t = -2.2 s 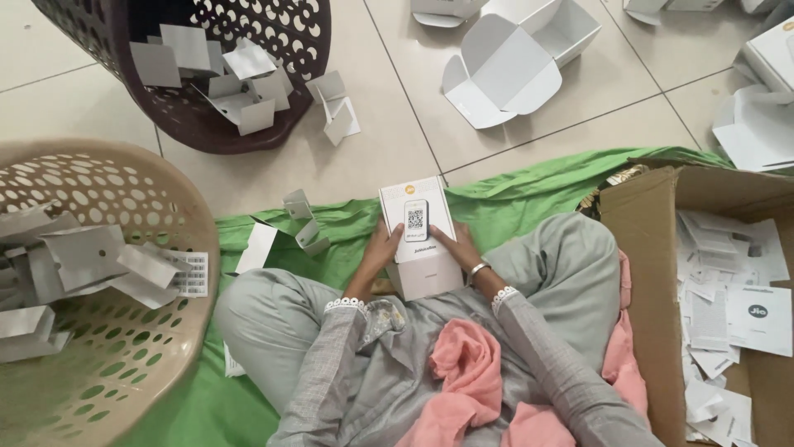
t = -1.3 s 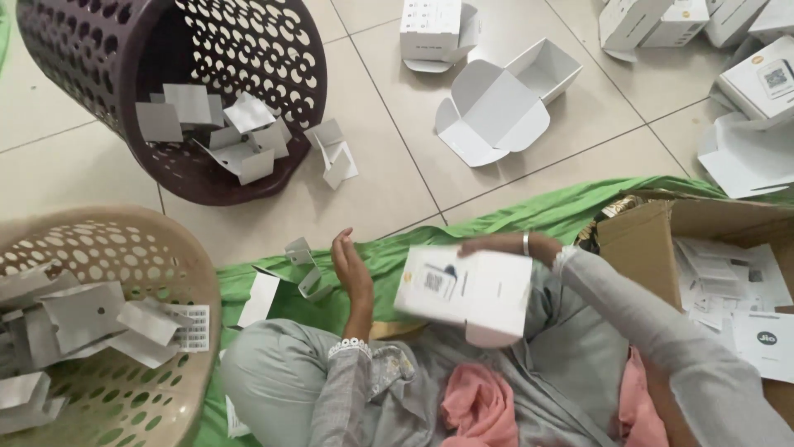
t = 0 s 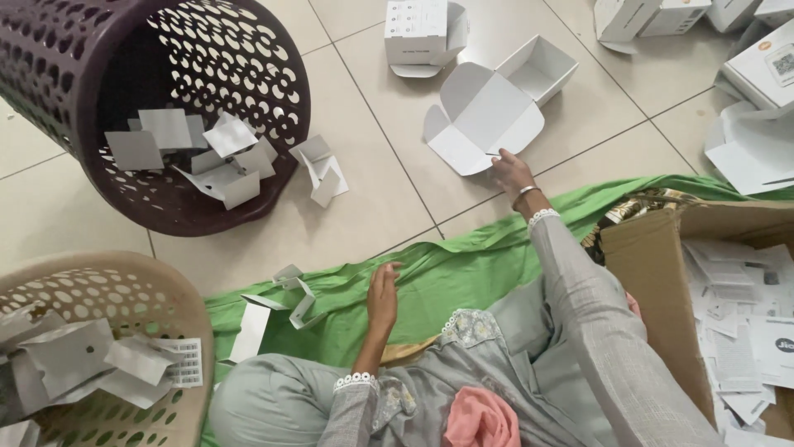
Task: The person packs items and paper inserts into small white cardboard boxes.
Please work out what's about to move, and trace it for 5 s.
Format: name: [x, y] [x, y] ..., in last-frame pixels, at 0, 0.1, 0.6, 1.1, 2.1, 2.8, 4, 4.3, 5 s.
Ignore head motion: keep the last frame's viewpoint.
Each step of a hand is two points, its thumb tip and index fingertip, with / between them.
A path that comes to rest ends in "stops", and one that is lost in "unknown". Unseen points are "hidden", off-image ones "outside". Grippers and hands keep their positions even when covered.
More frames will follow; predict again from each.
open white box with rounded lid flaps: [506, 99] [499, 103] [384, 229] [365, 236] [405, 254] [361, 259] stops
white Jio logo leaflet: hidden hidden hidden hidden hidden hidden [758, 252] [791, 253] outside
left hand: [387, 266]/[399, 264] [389, 266]/[399, 262] [403, 305]/[383, 264] [350, 346]/[357, 292] [397, 260]/[361, 248] [755, 294]/[758, 268] [707, 269]/[696, 268] [688, 268]/[680, 266] [699, 279]/[662, 247]
right hand: [495, 158]/[499, 149] [492, 156]/[490, 147] [382, 329]/[384, 283] [339, 362]/[343, 302] [427, 300]/[417, 284] [728, 312]/[738, 307] [760, 295]/[745, 284] [782, 294]/[774, 282] outside/[787, 286]

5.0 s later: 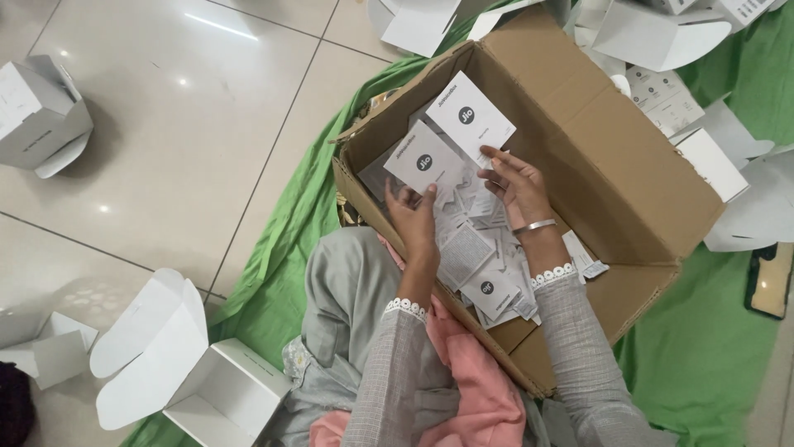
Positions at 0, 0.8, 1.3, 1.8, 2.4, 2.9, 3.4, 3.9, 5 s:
white leaflet with Jio logo and QR code: [423, 164] [420, 193] [420, 196] [424, 188] [430, 193] [434, 197] [433, 191] [412, 190] hidden
white QR code card: hidden hidden [473, 186] [456, 185] [450, 209] [448, 209] [450, 203] [430, 203] outside
left hand: [433, 188]/[395, 175] [422, 194]/[415, 184] [418, 196]/[410, 185] [428, 185]/[434, 184] [441, 208]/[435, 196] [431, 202]/[420, 194] [425, 196]/[424, 195] [421, 207]/[414, 193] outside
right hand: [495, 161]/[487, 151] [465, 214]/[495, 178] [489, 199]/[489, 187] [471, 188]/[463, 184] [505, 238]/[514, 233] [484, 223]/[493, 218] [492, 169]/[505, 173] [424, 227]/[427, 201] outside

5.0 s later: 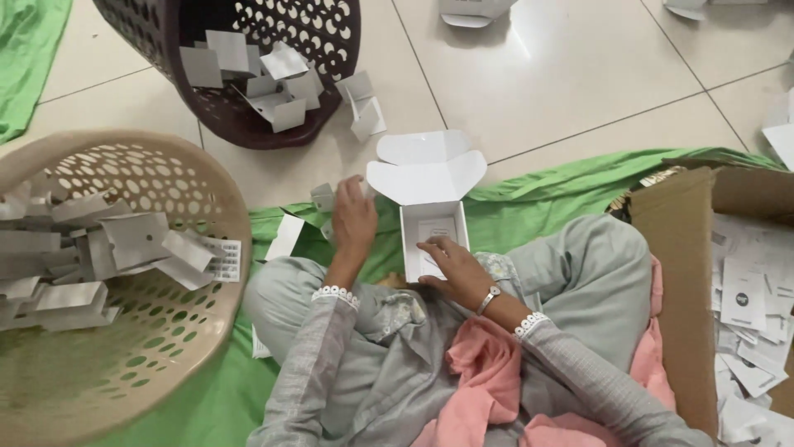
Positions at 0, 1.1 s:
open white box with rounded lid flaps: [431, 206] [411, 203]
left hand: [371, 197]/[359, 180] [290, 177]/[292, 175]
right hand: [421, 277]/[419, 241] [337, 208]/[328, 193]

